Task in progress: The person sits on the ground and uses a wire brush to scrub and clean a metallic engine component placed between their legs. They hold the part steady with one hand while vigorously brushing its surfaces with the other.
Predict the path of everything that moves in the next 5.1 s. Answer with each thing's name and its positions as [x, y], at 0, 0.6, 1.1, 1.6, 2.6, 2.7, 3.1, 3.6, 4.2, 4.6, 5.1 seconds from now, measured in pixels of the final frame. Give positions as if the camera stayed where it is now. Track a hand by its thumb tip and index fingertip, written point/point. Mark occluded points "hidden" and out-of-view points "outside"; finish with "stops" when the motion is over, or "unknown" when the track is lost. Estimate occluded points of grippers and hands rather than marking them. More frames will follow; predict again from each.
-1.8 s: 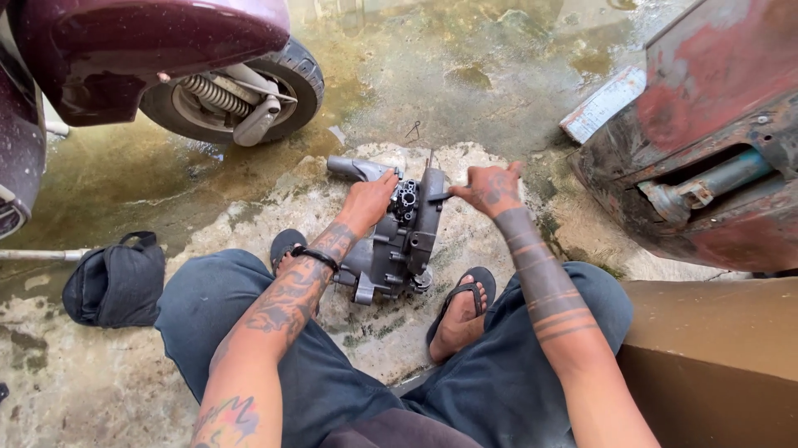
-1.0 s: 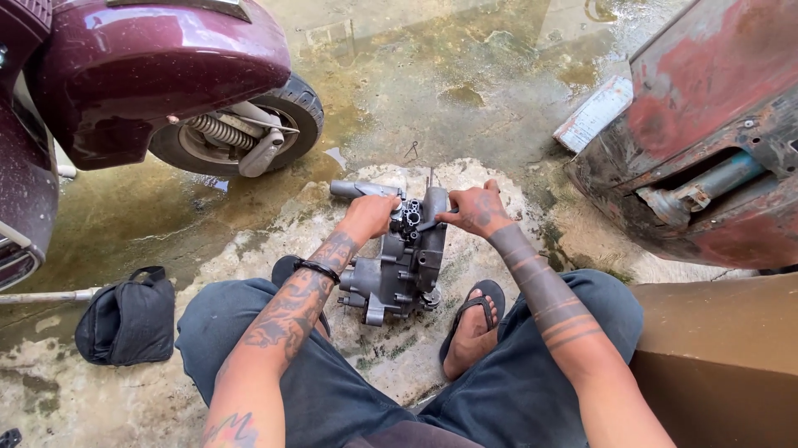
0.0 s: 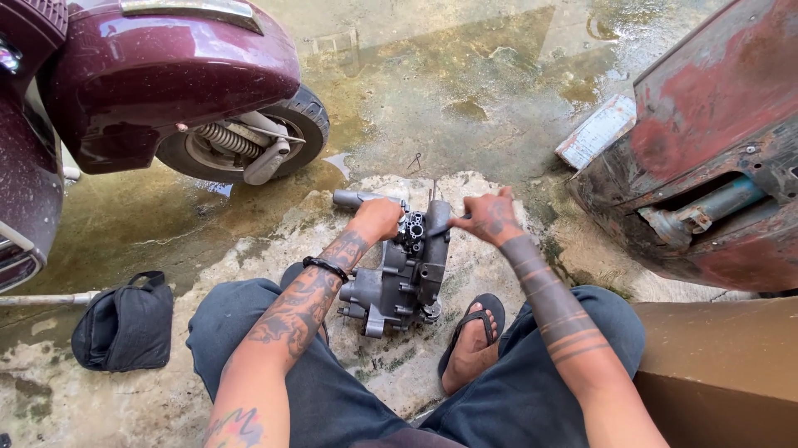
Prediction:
right hand: [441, 226]/[469, 222] [454, 217]/[481, 215] [437, 227]/[464, 224] [453, 218]/[479, 216] [444, 221]/[470, 221] [458, 214]/[484, 215] [450, 220]/[477, 221] [438, 226]/[465, 226] [444, 222]/[470, 221] [442, 225]/[467, 223] [456, 216]/[482, 216]

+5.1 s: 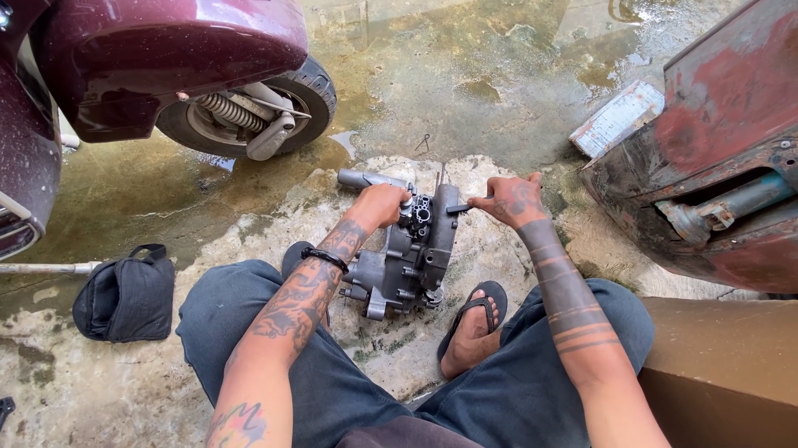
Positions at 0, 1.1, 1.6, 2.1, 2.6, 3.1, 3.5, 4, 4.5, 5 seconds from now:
black wire brush: [466, 207] [462, 210] [450, 219] [462, 209] [456, 214] [453, 214] [462, 206] [460, 209] [448, 214] [462, 206]
right hand: [466, 202]/[493, 203] [459, 206]/[486, 208] [450, 214]/[475, 212] [459, 204]/[488, 206] [449, 210]/[477, 210] [448, 208]/[476, 210] [459, 203]/[484, 203] [456, 204]/[484, 205] [446, 209]/[472, 210] [462, 201]/[489, 202]

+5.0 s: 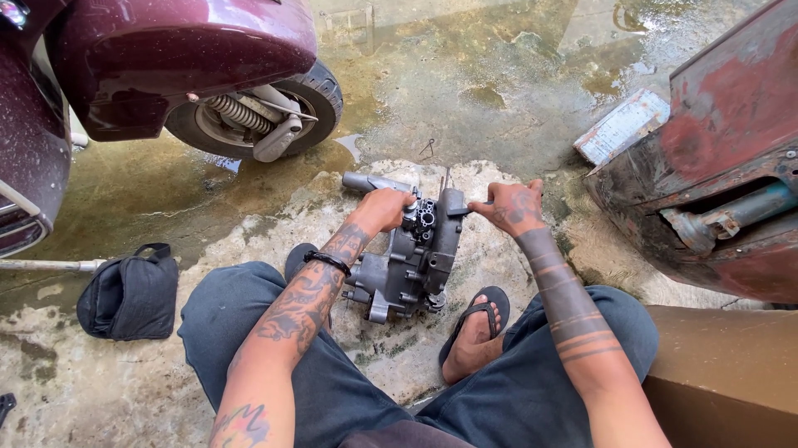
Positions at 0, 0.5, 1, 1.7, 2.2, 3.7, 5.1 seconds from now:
black wire brush: [466, 210] [448, 223] [464, 209] [462, 209] [457, 215] [447, 224] [447, 224]
right hand: [466, 206]/[493, 207] [448, 218]/[471, 216] [462, 205]/[488, 207] [461, 206]/[488, 207] [454, 212]/[481, 214] [447, 217]/[471, 216] [448, 220]/[473, 217]

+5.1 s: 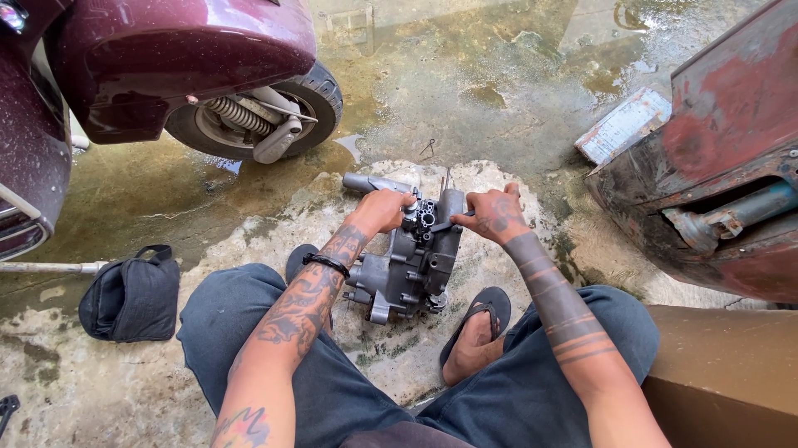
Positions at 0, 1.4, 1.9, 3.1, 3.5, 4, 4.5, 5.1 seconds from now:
black wire brush: [448, 224] [453, 218] [448, 220] [457, 212] [464, 208] [449, 219] [462, 210] [459, 211]
right hand: [448, 220]/[474, 216] [453, 214]/[478, 215] [448, 217]/[471, 215] [457, 208]/[483, 209] [465, 204]/[492, 206] [451, 214]/[476, 213] [461, 204]/[488, 208] [458, 207]/[485, 209]

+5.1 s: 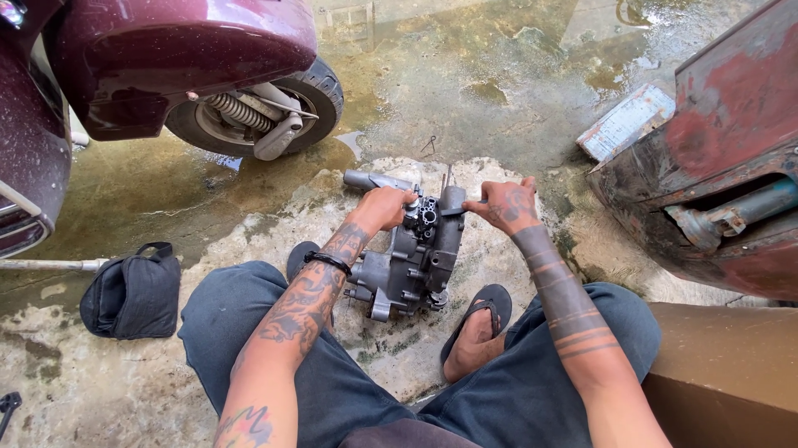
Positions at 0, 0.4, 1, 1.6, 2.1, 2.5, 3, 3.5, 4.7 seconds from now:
black wire brush: [460, 209] [469, 207] [458, 213] [461, 214] [460, 208] [460, 210] [471, 204] [453, 216] [536, 229]
left hand: [402, 212]/[413, 202] [402, 213]/[414, 200] [398, 213]/[410, 201] [398, 213]/[409, 201] [398, 214]/[411, 202] [399, 215]/[411, 203] [399, 215]/[412, 204] [398, 214]/[413, 202] [381, 221]/[412, 203]
right hand: [459, 206]/[486, 207] [468, 200]/[493, 203] [456, 206]/[480, 207] [460, 210]/[484, 209] [458, 202]/[485, 204] [457, 206]/[485, 207] [470, 201]/[496, 203] [454, 210]/[478, 210] [555, 245]/[565, 240]

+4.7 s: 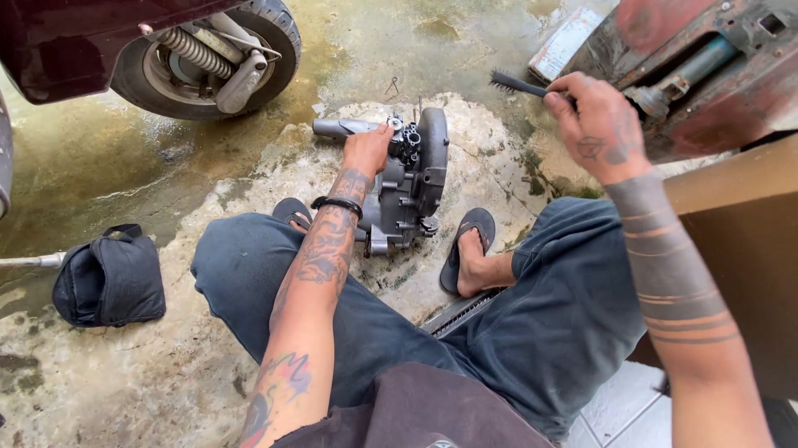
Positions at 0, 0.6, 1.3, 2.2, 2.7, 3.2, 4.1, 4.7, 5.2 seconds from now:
black wire brush: [529, 88] [583, 78] [455, 96] [448, 100] [459, 98] [459, 134] [463, 123] [459, 129] [463, 122]
left hand: [367, 145]/[393, 125] [365, 169]/[380, 159] [453, 169]/[393, 139] [449, 188]/[404, 160] [446, 191]/[405, 161] [439, 199]/[390, 166] [404, 154]/[372, 114] [404, 138]/[407, 117] [400, 143]/[398, 128]
right hand: [549, 96]/[555, 94] [606, 83]/[615, 76] [477, 98]/[456, 94] [466, 91]/[457, 96] [476, 92]/[467, 96] [475, 130]/[469, 132] [471, 120]/[486, 119] [468, 127]/[476, 128] [467, 114]/[479, 120]

